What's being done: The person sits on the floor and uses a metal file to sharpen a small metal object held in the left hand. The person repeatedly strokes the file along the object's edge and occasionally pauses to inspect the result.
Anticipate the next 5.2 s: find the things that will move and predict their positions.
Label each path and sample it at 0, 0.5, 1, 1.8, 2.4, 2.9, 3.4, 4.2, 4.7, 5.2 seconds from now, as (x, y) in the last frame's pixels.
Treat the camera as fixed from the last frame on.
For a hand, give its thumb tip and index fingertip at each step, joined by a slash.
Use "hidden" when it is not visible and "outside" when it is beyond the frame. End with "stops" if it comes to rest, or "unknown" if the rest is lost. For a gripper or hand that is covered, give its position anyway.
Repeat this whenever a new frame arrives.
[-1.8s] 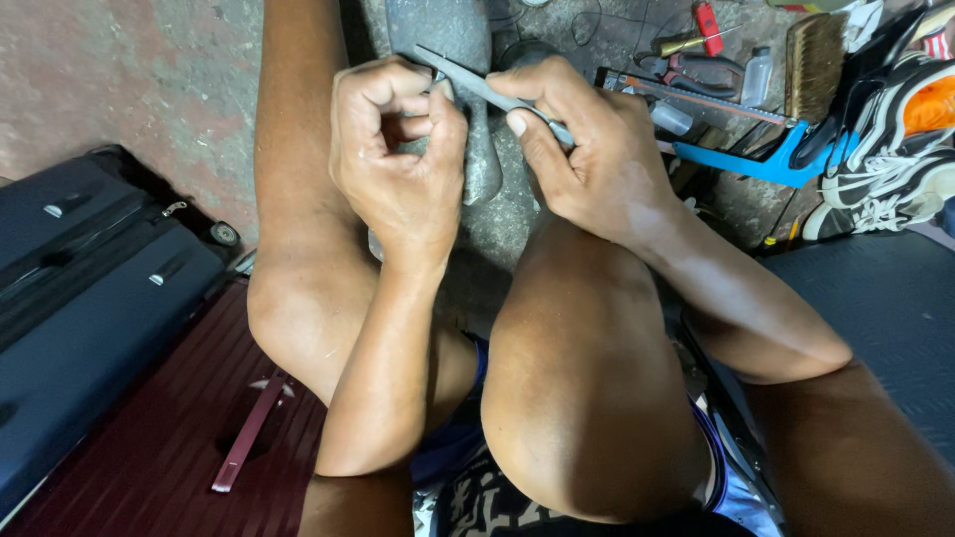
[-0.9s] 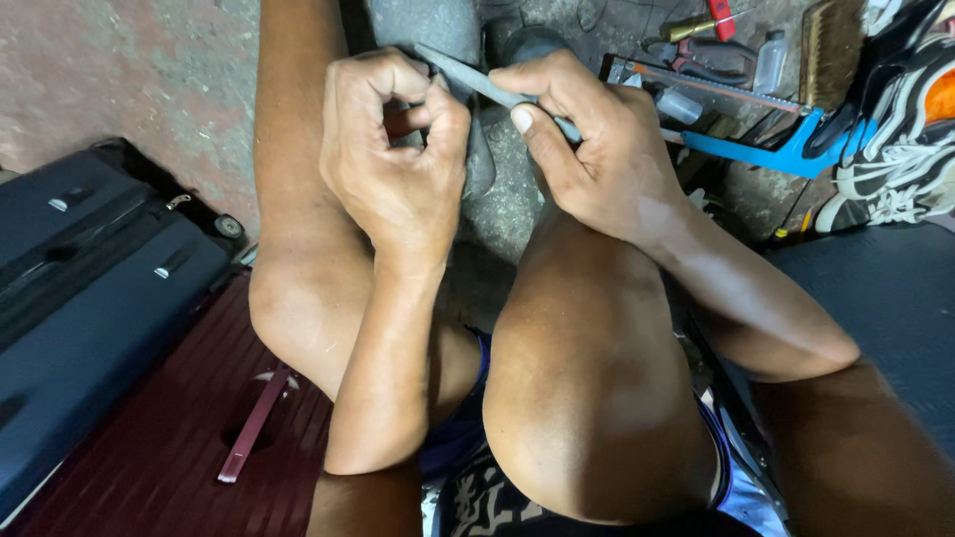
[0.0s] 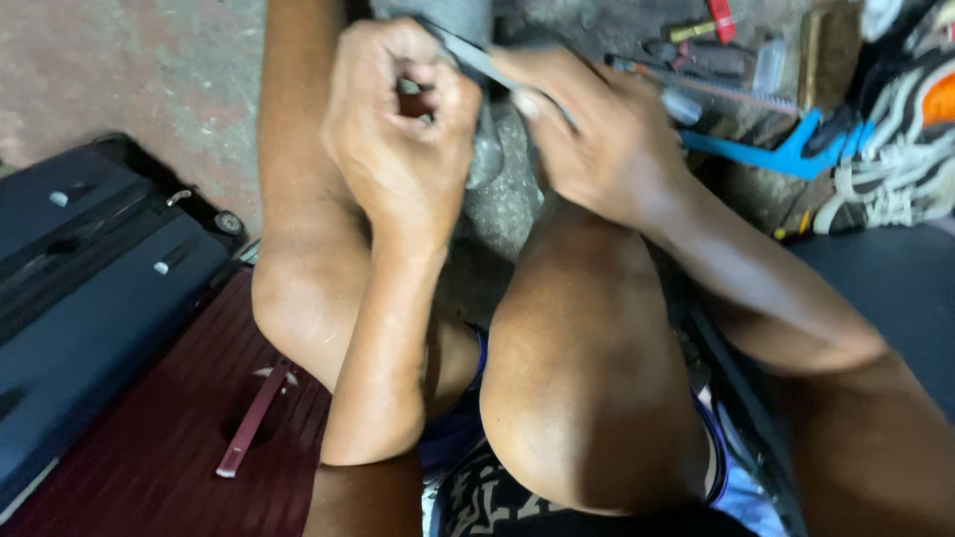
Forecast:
flat gray metal file: (489, 69) (448, 42) (497, 75) (482, 72) (470, 70) (452, 58) (450, 51) (721, 341) (555, 241) (454, 179)
small metal pin with black head: (443, 57) (439, 53) (441, 54) (443, 66) (423, 60) (433, 58) (429, 64) (416, 154) (426, 137) (422, 247)
left hand: (442, 62)/(429, 72) (444, 57)/(424, 79) (443, 58)/(425, 75) (434, 80)/(411, 80) (423, 65)/(408, 77) (429, 69)/(412, 68) (425, 65)/(403, 60) (404, 158)/(371, 148) (415, 139)/(381, 126) (420, 258)/(374, 281)
right hand: (503, 88)/(484, 52) (495, 78)/(479, 38) (520, 108)/(492, 63) (527, 17)/(538, 23) (513, 106)/(494, 72) (502, 100)/(477, 58) (498, 67)/(483, 32) (693, 382)/(646, 340) (439, 342)/(534, 382) (454, 227)/(484, 223)

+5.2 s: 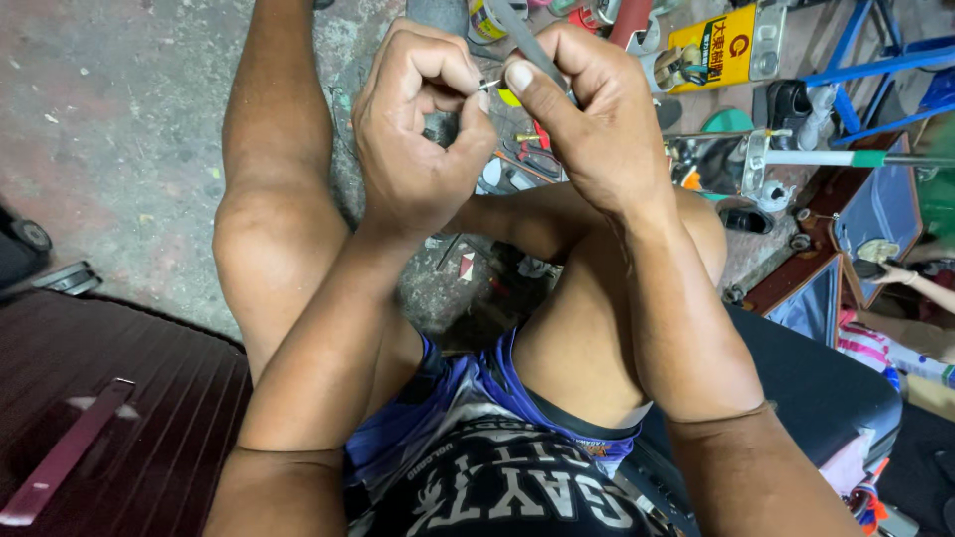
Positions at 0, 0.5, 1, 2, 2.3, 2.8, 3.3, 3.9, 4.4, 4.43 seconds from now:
flat gray metal file: (522, 36) (542, 48) (555, 46) (537, 58) (539, 48) (548, 43) hidden hidden hidden hidden
small metal pin with black head: (486, 85) (505, 93) (508, 90) (495, 99) (502, 90) (482, 75) (414, 30) (423, 9) (420, 19) (420, 19)
left hand: (482, 96)/(466, 84) (495, 103)/(485, 94) (457, 88)/(444, 76) (452, 69)/(459, 34) (479, 114)/(478, 62) (480, 88)/(470, 40) (407, 38)/(397, 7) (426, 39)/(402, 5) stops
right hand: (513, 71)/(521, 86) (520, 89)/(527, 92) (528, 86)/(539, 98) (516, 98)/(529, 110) (520, 90)/(533, 99) (537, 72)/(549, 49) outside/(714, 34) outside outside outside

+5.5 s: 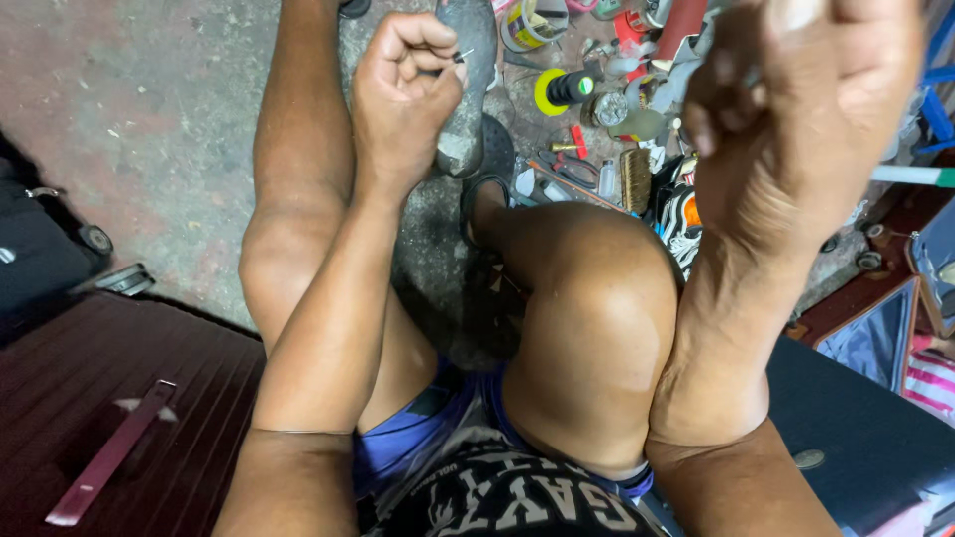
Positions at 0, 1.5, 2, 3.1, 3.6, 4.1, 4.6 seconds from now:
small metal pin with black head: (460, 57) (455, 49) (458, 46) (452, 45) (446, 43) stops
left hand: (464, 71)/(445, 36) (445, 57)/(438, 31) (445, 50)/(444, 32) (434, 48)/(440, 30) (429, 47)/(435, 29) stops
right hand: (805, 23)/(799, 39) (738, 30)/(698, 96) (735, 34)/(692, 109) (704, 58)/(664, 56) (708, 61)/(667, 68) (707, 54)/(678, 117) (704, 60)/(680, 127)

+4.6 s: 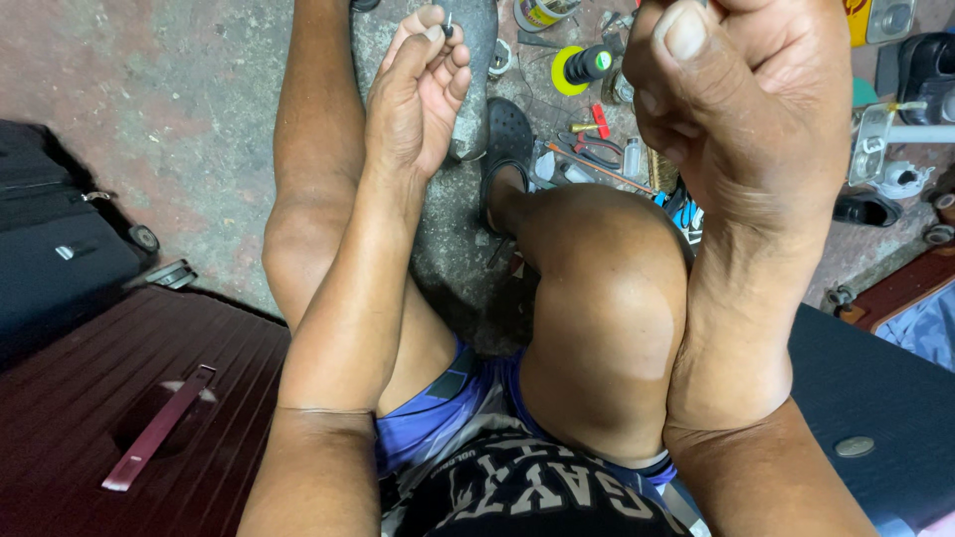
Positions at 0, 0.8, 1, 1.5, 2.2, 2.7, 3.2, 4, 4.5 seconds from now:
flat gray metal file: hidden hidden hidden hidden (494, 45) (491, 54) (500, 24) (508, 42) (502, 20)
small metal pin with black head: (448, 28) (440, 19) (447, 34) (458, 34) (468, 17) (474, 18) (490, 18) (487, 19) (490, 6)
left hand: (429, 33)/(435, 17) (438, 33)/(428, 13) (447, 45)/(440, 19) (452, 45)/(447, 17) (465, 27)/(458, 16) (465, 28)/(462, 19) (482, 25)/(477, 22) (478, 23)/(469, 21) (473, 20)/(469, 12)
right hand: (687, 37)/(673, 109) outside/(832, 57) outside/(842, 32) (729, 19)/(720, 8) (512, 82)/(503, 35) (513, 91)/(505, 46) (523, 77)/(520, 31) (522, 75)/(515, 30) (517, 52)/(512, 12)

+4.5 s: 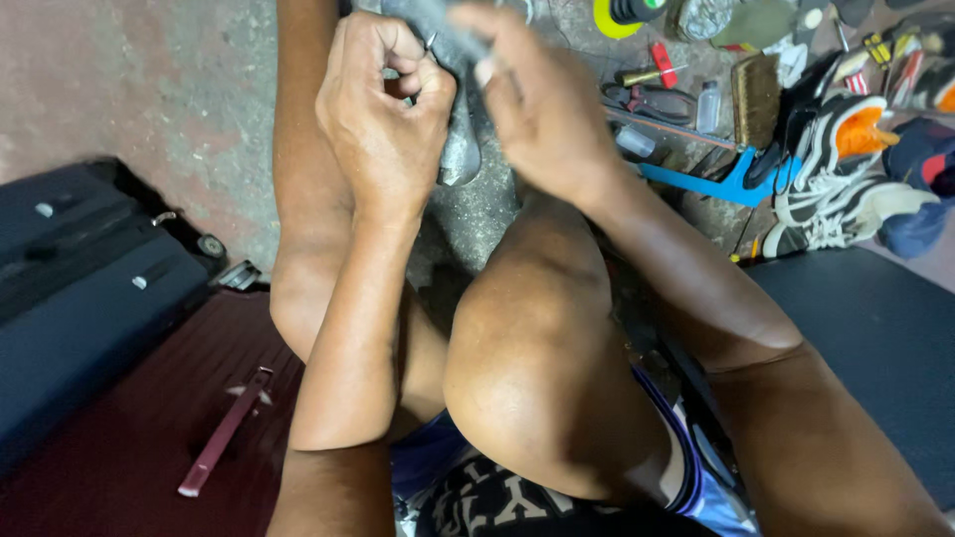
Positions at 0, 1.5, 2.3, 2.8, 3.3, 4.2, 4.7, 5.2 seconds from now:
flat gray metal file: (461, 37) (447, 52) (459, 18) (469, 32) (455, 52) (447, 51) (550, 127) (756, 280)
small metal pin with black head: (430, 43) (423, 46) (423, 29) (420, 38) (423, 41) (428, 46) (416, 56) (525, 325)
left hand: (416, 59)/(400, 64) (414, 54)/(397, 55) (415, 44)/(397, 45) (416, 45)/(400, 37) (429, 52)/(412, 41) (422, 51)/(403, 46) (414, 59)/(395, 62) (520, 328)/(474, 356)
right hand: (486, 72)/(473, 24) (482, 81)/(469, 35) (474, 42)/(475, 16) (483, 62)/(478, 24) (484, 91)/(463, 41) (485, 88)/(462, 42) (580, 33)/(585, 47) (712, 339)/(692, 312)

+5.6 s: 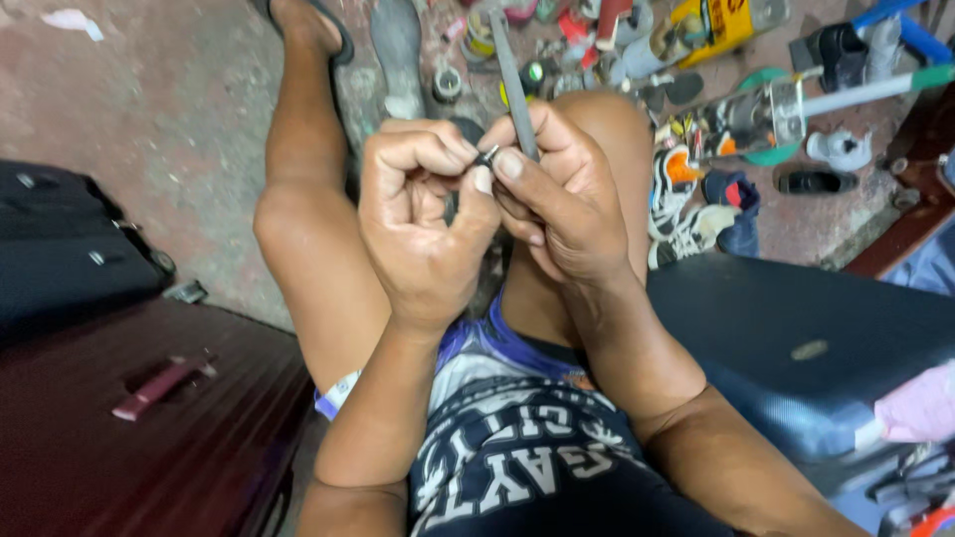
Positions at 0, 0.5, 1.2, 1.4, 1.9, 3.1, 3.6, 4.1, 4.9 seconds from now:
flat gray metal file: (513, 90) (518, 162) (503, 175) (507, 166) (509, 160) (500, 174) (504, 185) (499, 172) (522, 128)
small metal pin with black head: (486, 157) (493, 211) (486, 222) (495, 212) (512, 204) (497, 217) (480, 211) (487, 202) (507, 147)
left hand: (485, 168)/(449, 165) (487, 225)/(457, 212) (490, 238)/(482, 201) (501, 229)/(492, 199) (513, 214)/(509, 180) (483, 213)/(480, 209) (472, 206)/(467, 207) (417, 182)/(438, 176) (275, 274)/(266, 250)
right hand: (511, 150)/(499, 142) (511, 219)/(507, 200) (509, 221)/(493, 211) (515, 209)/(497, 206) (525, 199)/(508, 202) (527, 196)/(500, 214) (501, 223)/(498, 214) (497, 211)/(496, 206) (520, 157)/(515, 153)

